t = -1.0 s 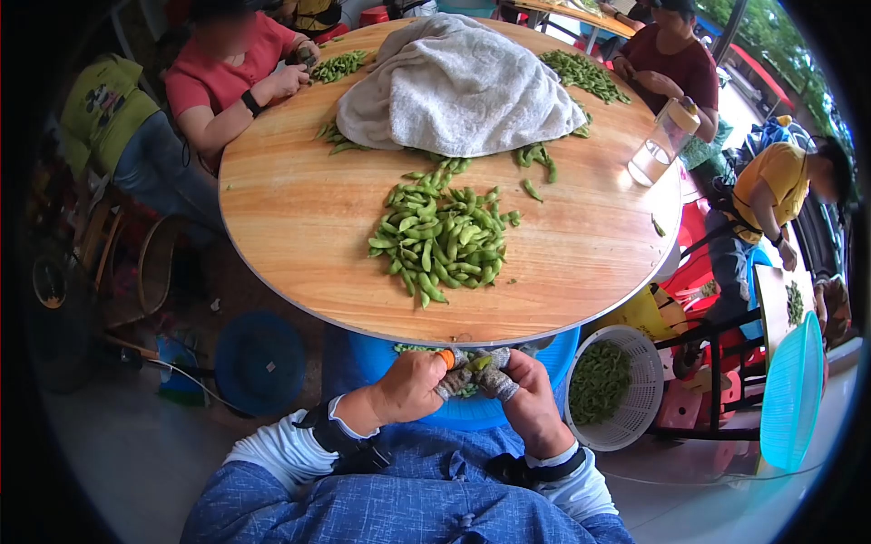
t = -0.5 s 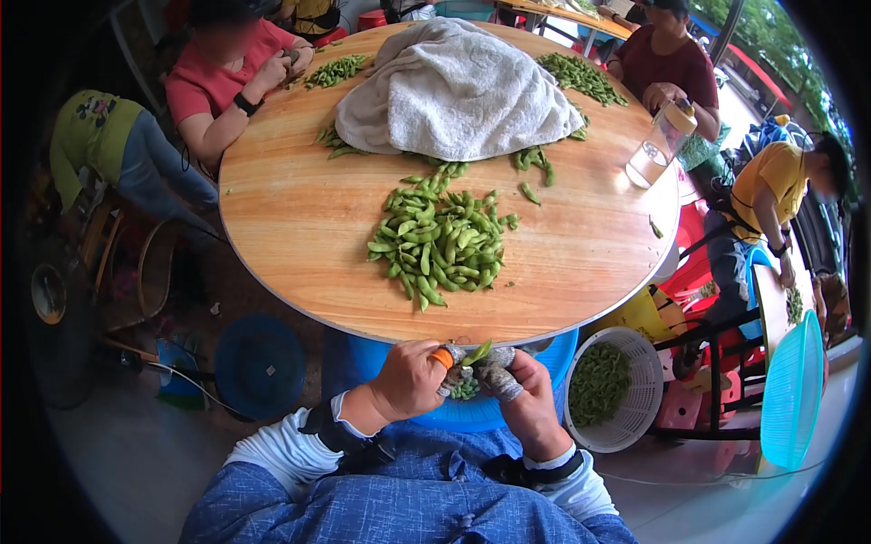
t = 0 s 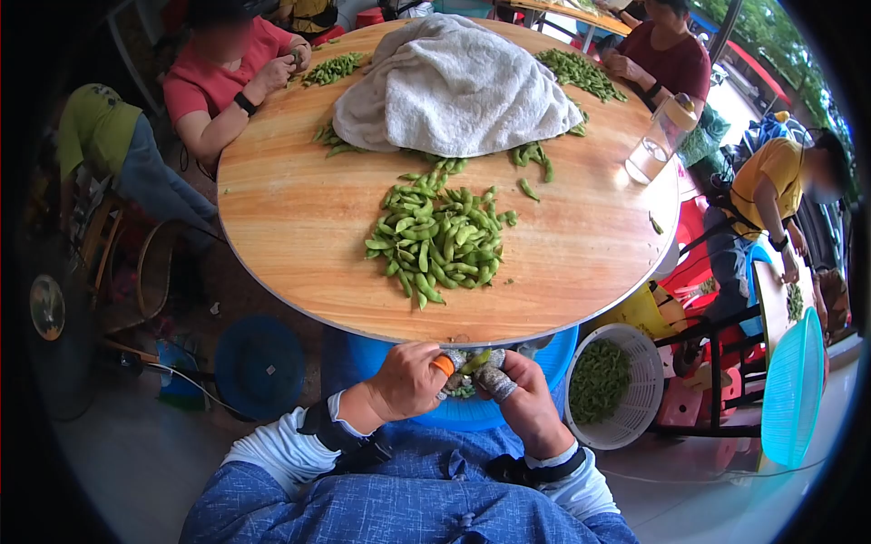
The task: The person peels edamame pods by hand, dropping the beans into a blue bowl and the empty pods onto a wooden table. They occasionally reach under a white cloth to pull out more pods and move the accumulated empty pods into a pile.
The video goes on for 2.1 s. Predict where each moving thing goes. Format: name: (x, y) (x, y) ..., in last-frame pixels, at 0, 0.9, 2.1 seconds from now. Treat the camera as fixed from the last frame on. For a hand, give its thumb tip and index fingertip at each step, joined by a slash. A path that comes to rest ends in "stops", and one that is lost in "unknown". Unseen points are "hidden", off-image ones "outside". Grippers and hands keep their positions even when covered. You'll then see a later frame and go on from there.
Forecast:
left hand: (442, 382)/(446, 363) (439, 385)/(446, 361) (452, 364)/(468, 364)

